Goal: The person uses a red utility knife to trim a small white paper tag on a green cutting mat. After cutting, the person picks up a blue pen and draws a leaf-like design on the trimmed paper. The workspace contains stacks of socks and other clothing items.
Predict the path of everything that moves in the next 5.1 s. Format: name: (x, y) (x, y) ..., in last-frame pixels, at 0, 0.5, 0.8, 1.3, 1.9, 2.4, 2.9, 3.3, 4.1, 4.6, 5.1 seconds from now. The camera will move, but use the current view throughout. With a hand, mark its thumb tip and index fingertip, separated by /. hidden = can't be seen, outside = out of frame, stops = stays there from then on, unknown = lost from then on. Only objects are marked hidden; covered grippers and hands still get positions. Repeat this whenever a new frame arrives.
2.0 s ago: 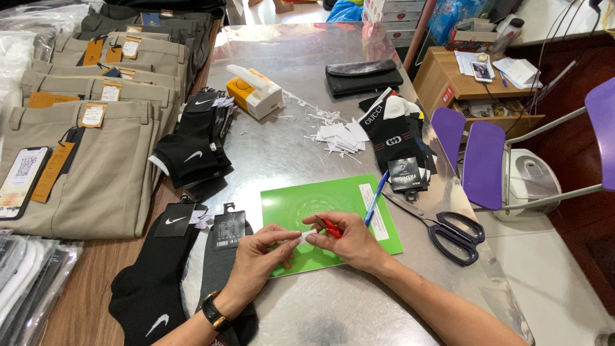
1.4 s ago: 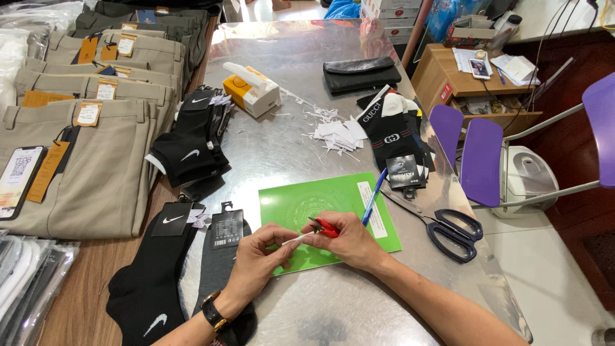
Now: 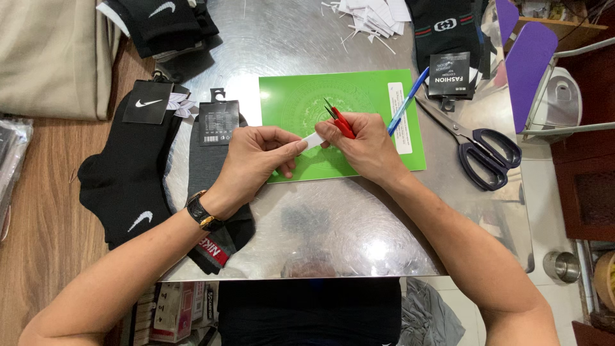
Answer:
small white paper strip: (312, 140) (305, 142) (304, 150) (305, 152) (308, 151) (316, 150) (306, 136) (302, 136) (303, 131) (301, 133) (312, 121)
red thread snips: (340, 121) (333, 129) (334, 130) (332, 139) (337, 139) (343, 134) (332, 182) (342, 147) (342, 144) (336, 148) (348, 135)
left hand: (300, 146)/(302, 145) (301, 144)/(305, 147) (300, 148)/(305, 152) (301, 153)/(306, 153) (300, 154)/(306, 153) (302, 155)/(305, 157) (299, 140)/(314, 149) (299, 138)/(312, 143) (302, 146)/(308, 148) (293, 136)/(301, 139) (306, 137)/(314, 129)
right hand: (320, 128)/(324, 143) (310, 140)/(314, 140) (313, 139)/(316, 145) (311, 148)/(327, 155) (315, 146)/(320, 144) (327, 136)/(331, 132) (322, 158)/(322, 148) (314, 150)/(318, 146) (316, 147)/(322, 159) (312, 149)/(323, 164) (320, 139)/(316, 140)

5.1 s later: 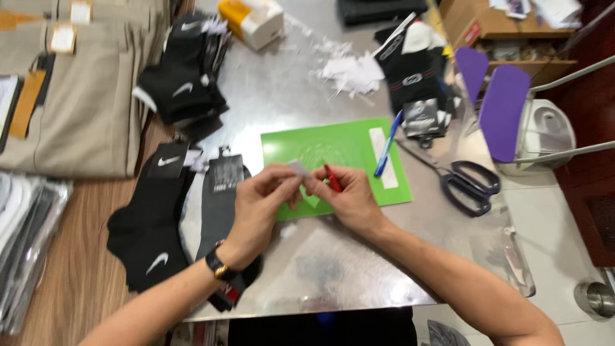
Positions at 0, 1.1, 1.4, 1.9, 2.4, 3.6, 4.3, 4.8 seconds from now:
small white paper strip: (299, 170) (291, 141) (291, 139) (290, 139) (290, 140) (290, 141) (293, 143) (297, 147)
red thread snips: (332, 179) (317, 177) (316, 176) (315, 176) (314, 176) (315, 175) stops
left hand: (295, 184)/(301, 177) (291, 153)/(290, 138) (290, 151)/(288, 137) (289, 151)/(289, 137) (290, 151)/(289, 137) (289, 150)/(290, 138) (289, 149)/(296, 145) (294, 153)/(301, 151)
right hand: (307, 184)/(305, 185) (321, 166)/(305, 178) stops

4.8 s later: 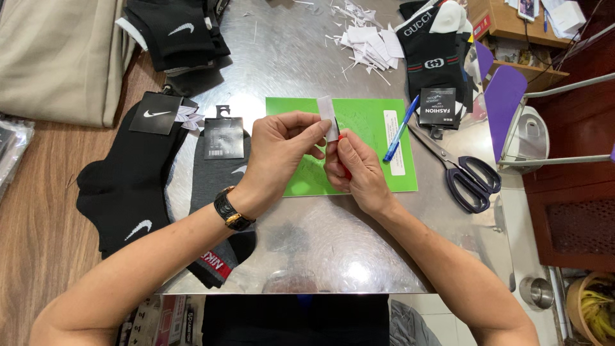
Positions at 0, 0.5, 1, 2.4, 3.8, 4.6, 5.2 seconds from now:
small white paper strip: (328, 118) (329, 118) (331, 124) (335, 133) (340, 130) (336, 126) (333, 126)
red thread snips: (341, 149) (343, 148) (344, 149) (346, 145) (364, 126) (358, 145) (353, 147)
left hand: (325, 124)/(330, 124) (327, 125)/(332, 124) (326, 124)/(331, 124) (330, 133)/(334, 134) (327, 135)/(327, 124) (336, 138)/(338, 139) (331, 136)/(336, 135)
right hand: (347, 140)/(331, 155) (349, 139)/(333, 156) (349, 140)/(334, 155) (352, 136)/(332, 147) (367, 126)/(352, 142) (338, 145)/(336, 154) (337, 145)/(332, 153)

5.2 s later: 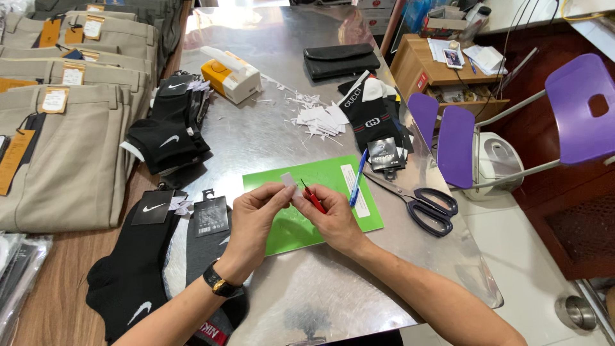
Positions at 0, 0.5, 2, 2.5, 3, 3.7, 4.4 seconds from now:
left hand: (290, 194)/(296, 192) (281, 184)/(287, 181) (286, 186)/(290, 182) unknown
right hand: (298, 200)/(297, 207) (315, 190)/(301, 198) (309, 188)/(290, 200) (309, 187)/(291, 199) (310, 186)/(297, 204) (308, 189)/(297, 206) (310, 193)/(304, 213)

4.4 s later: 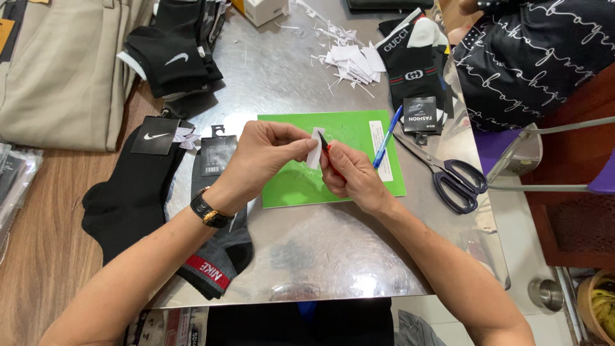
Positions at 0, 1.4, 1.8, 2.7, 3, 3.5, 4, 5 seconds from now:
small white paper strip: (315, 148) (300, 118) (314, 129) stops
red thread snips: (328, 151) (356, 113) (340, 139) (330, 152) (326, 153) (323, 155) (322, 154) (326, 152)
left hand: (310, 144)/(315, 144) (294, 119)/(296, 112) (307, 135)/(312, 127) (306, 129)/(311, 126) (305, 128)/(312, 126) (305, 129)/(313, 127) stops
right hand: (338, 148)/(327, 170) (352, 104)/(335, 123) (344, 126)/(324, 158) (337, 143)/(315, 157) (334, 143)/(312, 158) (329, 142)/(311, 158) (328, 142)/(312, 159) (332, 141)/(318, 160)

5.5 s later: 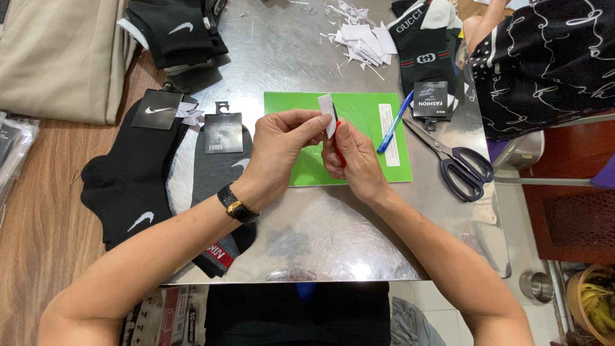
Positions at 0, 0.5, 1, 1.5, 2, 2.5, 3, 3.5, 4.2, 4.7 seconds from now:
small white paper strip: (328, 115) (329, 118) (330, 123) (295, 83) (324, 121) (326, 117) (312, 103) stops
red thread snips: (339, 137) (341, 135) (341, 131) (356, 119) (361, 111) (375, 111) (340, 135) (334, 137) (352, 121) (338, 137)
left hand: (323, 121)/(327, 120) (326, 125)/(330, 124) (328, 129)/(332, 127) (295, 87)/(296, 87) (320, 124)/(325, 121) (327, 126)/(331, 123) (308, 107)/(309, 117) (311, 111)/(315, 115) stops
right hand: (348, 126)/(329, 147) (348, 125)/(329, 145) (349, 122)/(331, 143) (355, 100)/(335, 115) (337, 119)/(337, 123) (350, 111)/(342, 124) (354, 119)/(325, 137) (344, 121)/(321, 140) (367, 106)/(336, 121) (344, 120)/(324, 138)

